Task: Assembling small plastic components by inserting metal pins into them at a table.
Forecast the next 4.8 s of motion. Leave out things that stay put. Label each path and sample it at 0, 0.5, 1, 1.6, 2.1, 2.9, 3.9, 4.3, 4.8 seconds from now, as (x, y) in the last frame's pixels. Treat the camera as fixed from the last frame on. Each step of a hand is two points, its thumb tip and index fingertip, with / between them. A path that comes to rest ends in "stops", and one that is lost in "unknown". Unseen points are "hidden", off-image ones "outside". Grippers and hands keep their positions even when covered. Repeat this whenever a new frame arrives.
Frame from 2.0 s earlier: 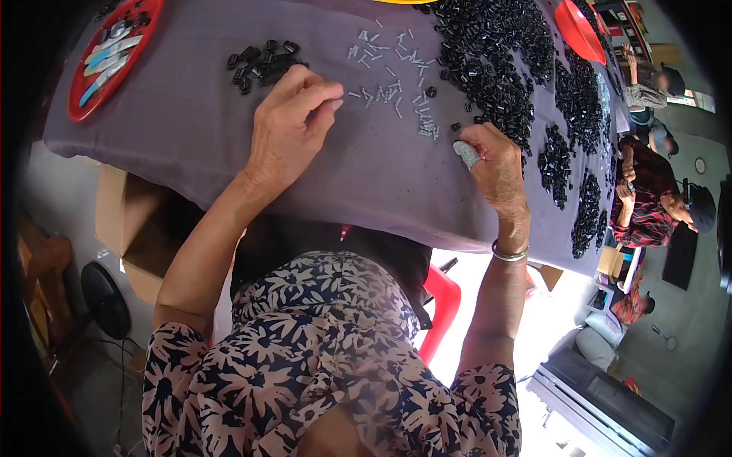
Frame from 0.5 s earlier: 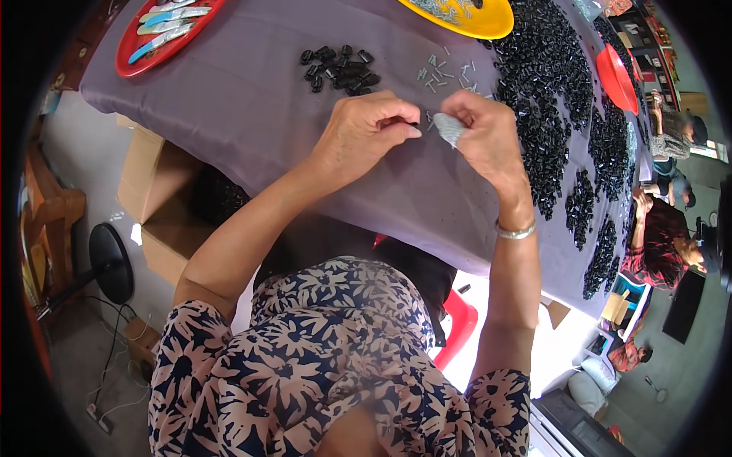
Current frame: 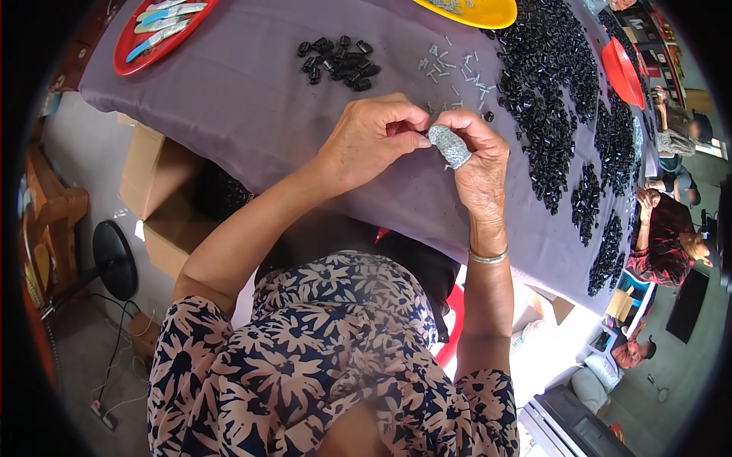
small black plastic piece: (424, 134) (423, 135) (422, 136) (428, 156) (427, 154) (428, 153) (424, 154) hidden hidden
left hand: (422, 143)/(425, 128) (418, 137)/(423, 128) (416, 143)/(422, 131) (418, 162)/(426, 152) (419, 159)/(424, 150) (418, 158)/(423, 148) (417, 158)/(420, 149) (428, 168)/(445, 136) (416, 168)/(441, 142)
right hand: (431, 132)/(435, 126) (425, 134)/(430, 128) (506, 131)/(507, 119) (518, 156)/(517, 144) (499, 125)/(494, 108) (460, 146)/(461, 134) (437, 161)/(434, 149) (431, 166)/(434, 159) (429, 172)/(427, 168)

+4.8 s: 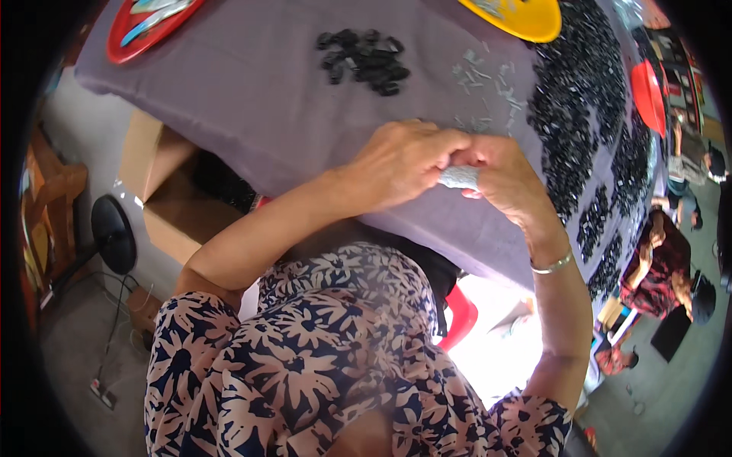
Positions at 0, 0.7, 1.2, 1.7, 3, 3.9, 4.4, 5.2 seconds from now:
small black plastic piece: (527, 168) (527, 168) (528, 171) hidden (447, 157) (448, 157) (448, 157) hidden
left hand: (438, 172)/(468, 152) (393, 73)/(396, 54) (435, 133)/(446, 123) (449, 162)/(467, 138) (439, 159)/(443, 150) (426, 154)/(432, 148) (432, 155)/(437, 153) (431, 155)/(438, 153)
right hand: (450, 176)/(448, 172) (544, 206)/(550, 198) (532, 180)/(531, 167) (483, 173)/(490, 164) (468, 156)/(471, 153) (449, 159)/(447, 150) (456, 167)/(456, 150) (445, 158)/(448, 149)

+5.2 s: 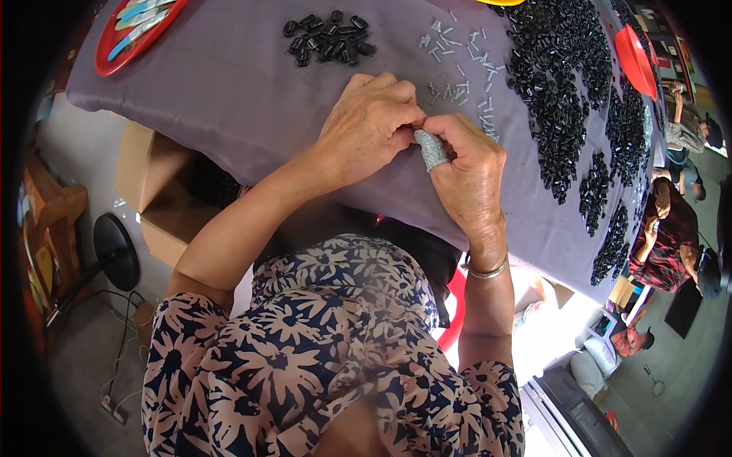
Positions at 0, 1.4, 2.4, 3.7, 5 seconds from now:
small black plastic piece: hidden (420, 132) (434, 118) (436, 120) hidden
left hand: (410, 134)/(416, 131) (408, 136)/(412, 129) (423, 123)/(423, 116) (425, 126)/(423, 119) (421, 141)/(420, 127)
right hand: (424, 135)/(425, 125) (560, 127)/(564, 115) (530, 133)/(536, 128) (452, 126)/(445, 111) (425, 128)/(436, 122)

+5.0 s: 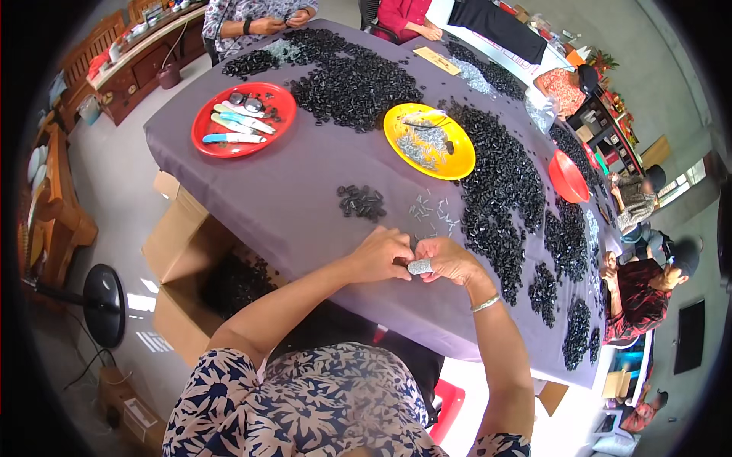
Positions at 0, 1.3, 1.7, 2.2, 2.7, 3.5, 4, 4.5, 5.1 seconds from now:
left hand: (407, 276)/(406, 267) (377, 201)/(377, 190) (391, 231)/(401, 226) (385, 225)/(395, 222) (386, 226)/(395, 223) (457, 429)/(462, 429) (438, 455)/(444, 456) (445, 438)/(450, 438) (420, 327)/(416, 325)
right hand: (409, 267)/(416, 263) (501, 313)/(499, 309) (490, 276)/(489, 268) (461, 260)/(464, 256) (466, 261)/(465, 259) (462, 260)/(463, 255) (473, 259)/(468, 255) (481, 259)/(479, 258) (514, 286)/(519, 280)

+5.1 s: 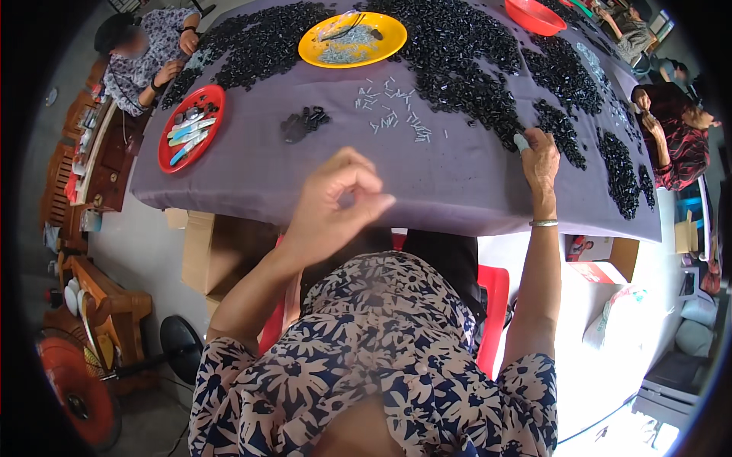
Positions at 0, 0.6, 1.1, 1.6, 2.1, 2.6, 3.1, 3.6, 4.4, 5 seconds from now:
left hand: (384, 210)/(374, 208) (383, 221)/(376, 216) (376, 243)/(379, 233) (371, 239)/(375, 205) (371, 247)/(379, 218) (376, 254)/(387, 234) (375, 254)/(387, 238) (366, 245)/(372, 229) stops
right hand: (521, 139)/(524, 131) (474, 119)/(469, 110) (510, 144)/(511, 138) (470, 124)/(469, 113) (476, 135)/(467, 127) (465, 140)/(462, 132) (463, 128)/(455, 118) (505, 124)/(502, 114) (497, 152)/(495, 142) (470, 139)/(469, 135)

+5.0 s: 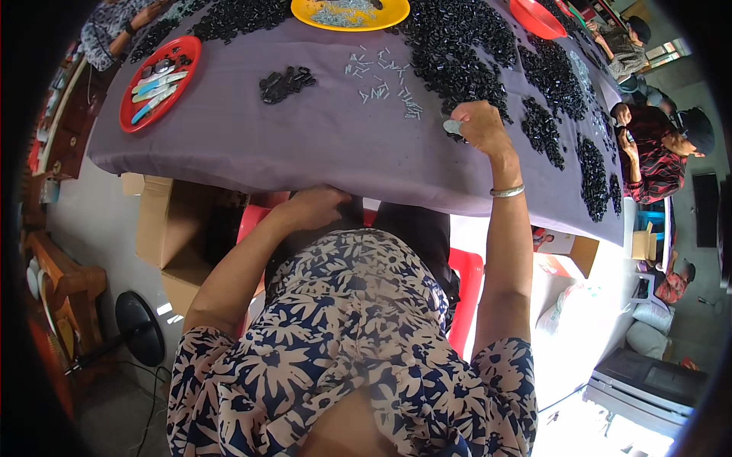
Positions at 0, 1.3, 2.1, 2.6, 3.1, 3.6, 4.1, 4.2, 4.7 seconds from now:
left hand: (333, 216)/(345, 201) (374, 137)/(378, 126) (379, 141)/(378, 134) stops
right hand: (455, 122)/(454, 118) (387, 135)/(384, 127) (440, 114)/(439, 114) (391, 128)/(388, 125) (384, 128)/(381, 121) (380, 134)/(376, 128) (380, 134)/(378, 126) (379, 134)/(377, 127) (464, 103)/(463, 94)

